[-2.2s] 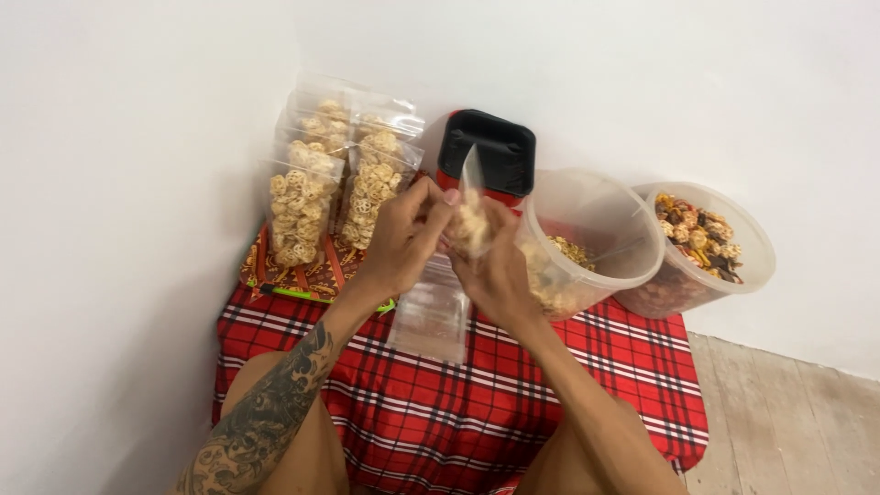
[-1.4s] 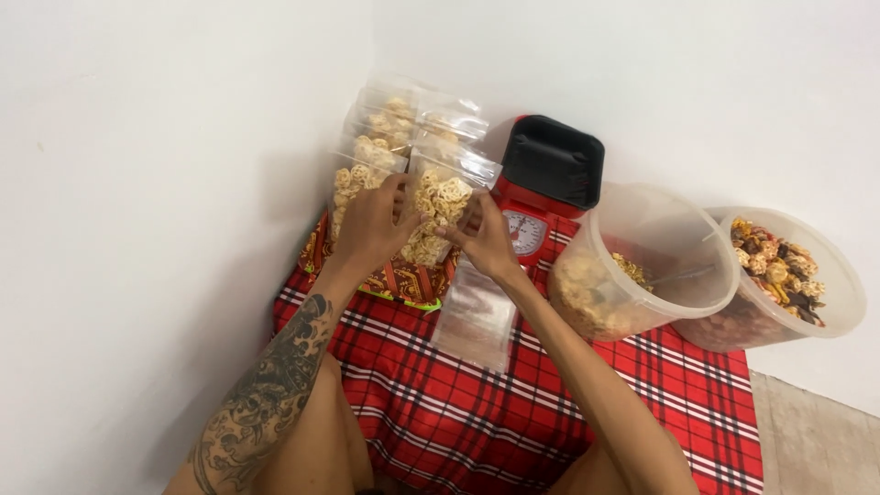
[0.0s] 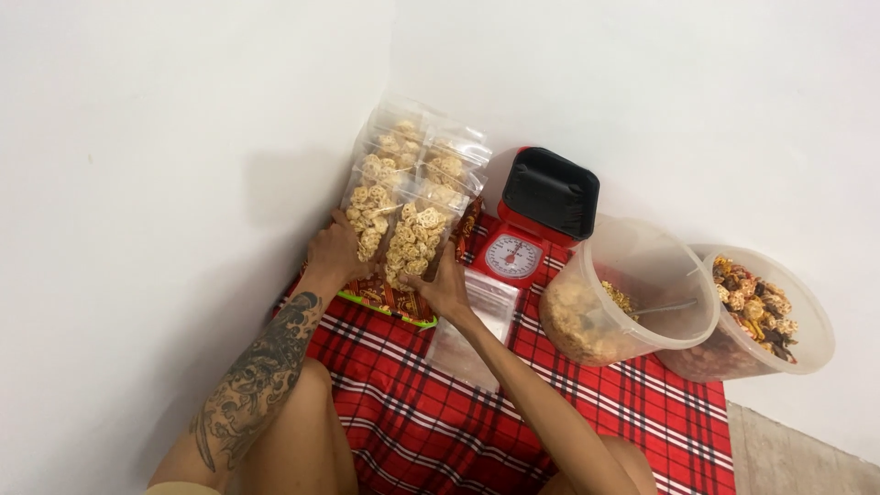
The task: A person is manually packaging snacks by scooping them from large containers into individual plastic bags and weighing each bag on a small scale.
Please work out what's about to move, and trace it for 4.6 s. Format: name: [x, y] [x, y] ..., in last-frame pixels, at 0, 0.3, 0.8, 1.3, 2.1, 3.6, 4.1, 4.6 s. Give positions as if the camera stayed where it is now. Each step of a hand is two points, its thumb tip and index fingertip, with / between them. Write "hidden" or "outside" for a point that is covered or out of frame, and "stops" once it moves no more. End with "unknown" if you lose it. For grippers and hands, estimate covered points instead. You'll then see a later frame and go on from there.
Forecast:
clear zip bag of pale wheel snacks: [419, 237] [421, 234] [423, 243] [423, 234] [413, 246] [421, 261] stops
clear zip bag of pale wheel snacks: [369, 213] [370, 209] [370, 212] [371, 211] [359, 218] [373, 241] stops
translucent tub of pale snacks: [627, 294] [627, 294] [627, 294] [627, 294] [627, 294] [627, 294] [626, 329] [682, 377]
translucent tub of colorful mixed snacks: [751, 315] [751, 315] [751, 315] [751, 315] [751, 315] [751, 315] [761, 363] [791, 360]
left hand: [370, 267]/[332, 212] [378, 257]/[336, 209] [370, 271]/[333, 207] [384, 270]/[335, 199] [402, 259]/[353, 210] [576, 329]/[545, 325] [619, 327]/[583, 303] [669, 376]/[621, 375]
right hand: [400, 273]/[431, 247] [400, 271]/[431, 247] [399, 272]/[432, 255] [405, 253]/[431, 250] [428, 279]/[457, 266] [599, 361]/[590, 360] [800, 388]/[778, 403] [744, 397]/[699, 406]

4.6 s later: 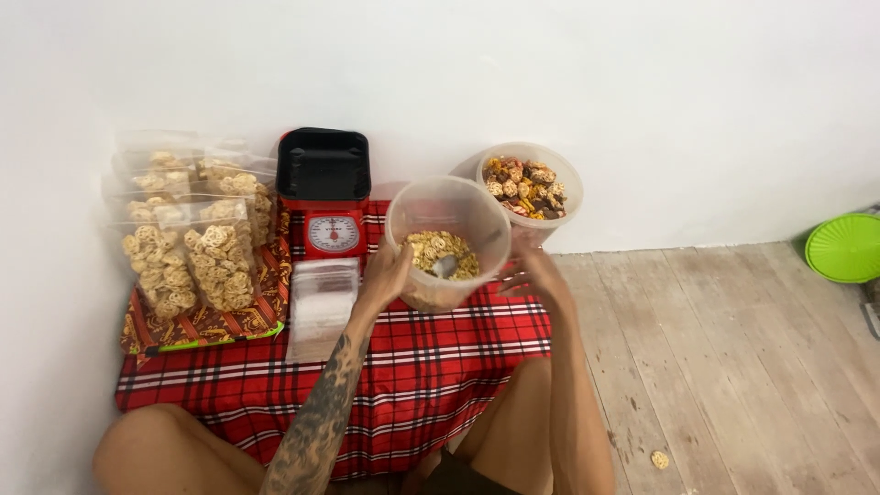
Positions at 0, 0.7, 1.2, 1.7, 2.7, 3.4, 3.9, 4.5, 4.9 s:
translucent tub of pale snacks: [447, 242] [524, 281] [514, 279] [514, 279] [514, 279] [517, 284] [553, 198] [536, 194] [533, 196]
translucent tub of colorful mixed snacks: [528, 197] [528, 197] [526, 190] [518, 187] [437, 196] stops
metal spoon: [458, 264] [458, 264] [458, 264] [458, 264] [458, 264] [458, 264] [458, 264] [458, 264] [564, 211]
left hand: [428, 246]/[416, 263] [485, 265]/[465, 275] [490, 175]/[491, 205] [472, 171]/[478, 181] [390, 202]/[389, 196] [478, 289]/[466, 290] [532, 199]/[518, 186] [517, 208]/[504, 186] [511, 201]/[502, 180]
right hand: [509, 234]/[497, 256] [578, 261]/[584, 274] [573, 205]/[575, 207] [563, 204]/[563, 210] [486, 200]/[492, 203] [571, 255]/[562, 259] [614, 204]/[610, 211] [586, 206]/[582, 218] [564, 199]/[563, 192]

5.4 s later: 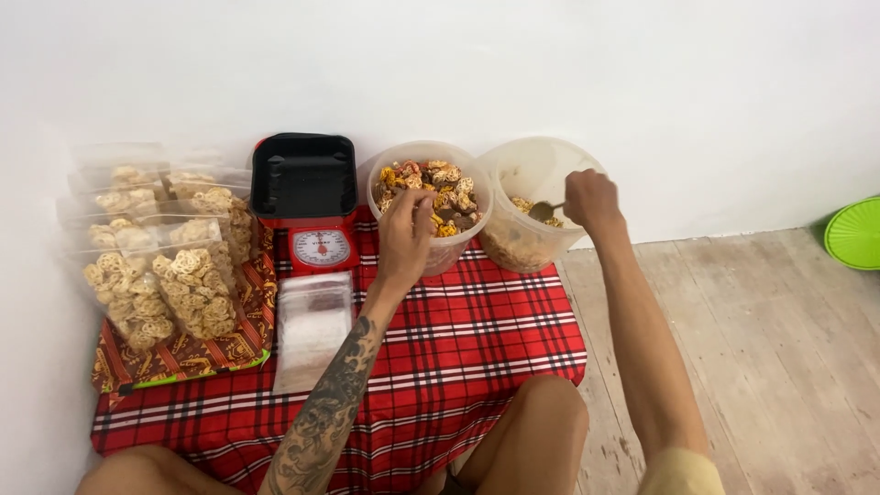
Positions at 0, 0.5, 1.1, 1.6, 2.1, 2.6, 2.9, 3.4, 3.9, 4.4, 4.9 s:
translucent tub of colorful mixed snacks: [430, 205] [423, 211] [422, 231] [436, 233] stops
metal spoon: [554, 208] [474, 204] [472, 229] [481, 241] stops
left hand: [429, 199]/[439, 199] [404, 231]/[383, 236] [399, 261]/[390, 268] [407, 268]/[383, 273] [305, 346]/[291, 308] [230, 362]/[255, 321] [139, 457]/[179, 303] [146, 489]/[219, 311] outside/[234, 386] outside/[301, 445] [280, 330]/[314, 325]
right hand: [577, 204]/[579, 198] [492, 208]/[488, 204] [485, 243]/[483, 239] [481, 258]/[489, 247] [351, 318]/[309, 264] [279, 419]/[302, 276] [285, 376]/[306, 302] [226, 429]/[254, 313] outside/[281, 377] [336, 481]/[329, 368] [340, 337]/[338, 358]

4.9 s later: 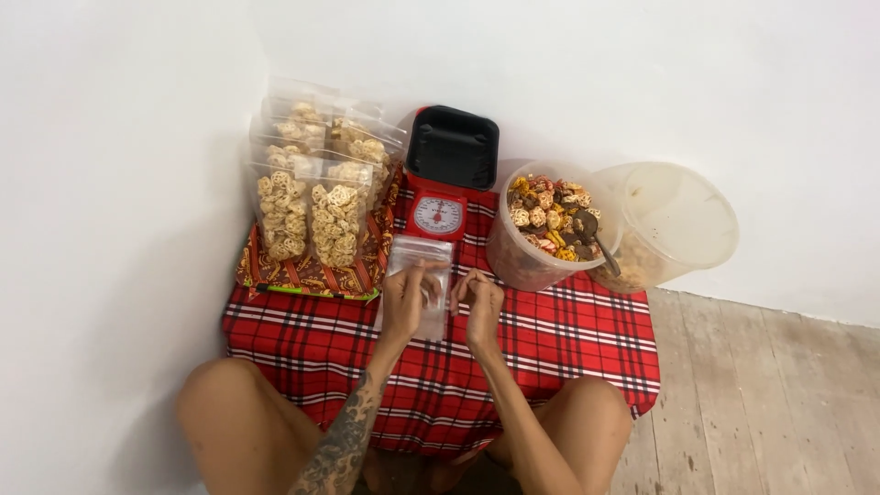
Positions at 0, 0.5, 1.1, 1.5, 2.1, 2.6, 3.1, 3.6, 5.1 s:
clear plastic zip bag: [417, 286] [417, 286] [417, 286] [417, 286] [417, 286] [417, 286] [417, 286] [420, 283] [450, 245]
left hand: [423, 261]/[446, 267] [420, 270]/[417, 296] [498, 301]/[475, 327] [458, 246]/[491, 283] [461, 256]/[483, 245] [442, 259]/[452, 231] [443, 267]/[462, 241] [415, 281]/[412, 270] [478, 243]/[463, 239]
right hand: [469, 282]/[462, 299] [464, 275]/[455, 296] [485, 271]/[435, 305] [487, 255]/[441, 326] [426, 326]/[412, 288] [467, 277]/[439, 282] [442, 258]/[437, 293] [436, 284]/[450, 287] [469, 226]/[444, 242]

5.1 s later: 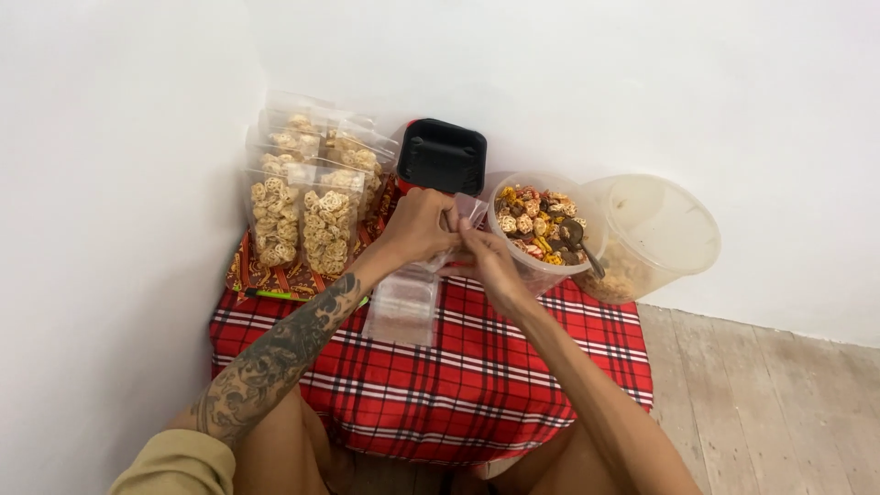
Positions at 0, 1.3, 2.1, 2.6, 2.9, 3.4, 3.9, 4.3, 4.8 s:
clear plastic zip bag: [443, 237] [436, 254] [432, 243] [433, 245] [419, 233] [422, 244] [429, 243] [430, 240] [447, 238]
left hand: [472, 237]/[456, 234] [465, 255]/[430, 248] [463, 252]/[433, 253] [458, 285]/[472, 199] [464, 293]/[482, 208] [452, 289]/[476, 201] [447, 285]/[473, 198] [440, 269]/[467, 205] [419, 252]/[448, 194]
right hand: [463, 219]/[437, 238] [456, 247]/[448, 260] [463, 249]/[453, 239] [469, 241]/[483, 224] [450, 253]/[446, 245] [449, 248]/[443, 239] [459, 245]/[463, 238] [464, 244]/[470, 242] [476, 245]/[487, 233]

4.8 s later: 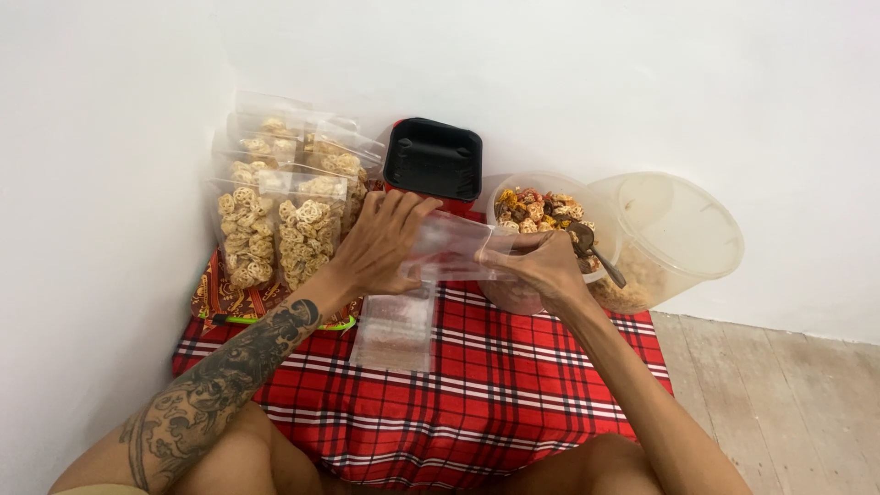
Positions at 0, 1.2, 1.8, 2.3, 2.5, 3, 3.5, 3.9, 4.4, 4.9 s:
metal spoon: [598, 254] [608, 256] [633, 223] [601, 235] [613, 233] [604, 224] [519, 258] [599, 208] [590, 234] [609, 226]
clear plastic zip bag: [447, 247] [460, 245] [463, 247] [459, 249] [458, 249] [460, 255] [468, 254] [456, 251] stops
left hand: [414, 265]/[446, 196] [494, 275]/[490, 194] [499, 280]/[485, 196] [495, 282]/[480, 201] [490, 282]/[479, 202] [496, 289]/[485, 208] [499, 286]/[495, 196] [486, 282]/[483, 196] [486, 284]/[479, 203] [490, 286]/[479, 204]
right hand: [482, 255]/[494, 240] [626, 255]/[632, 240] [655, 215]/[647, 218] [623, 224]/[610, 228] [648, 223]/[636, 226] [642, 211]/[629, 213] [520, 246]/[512, 253] [653, 190]/[628, 193] [629, 219]/[610, 226] [651, 216]/[635, 218]

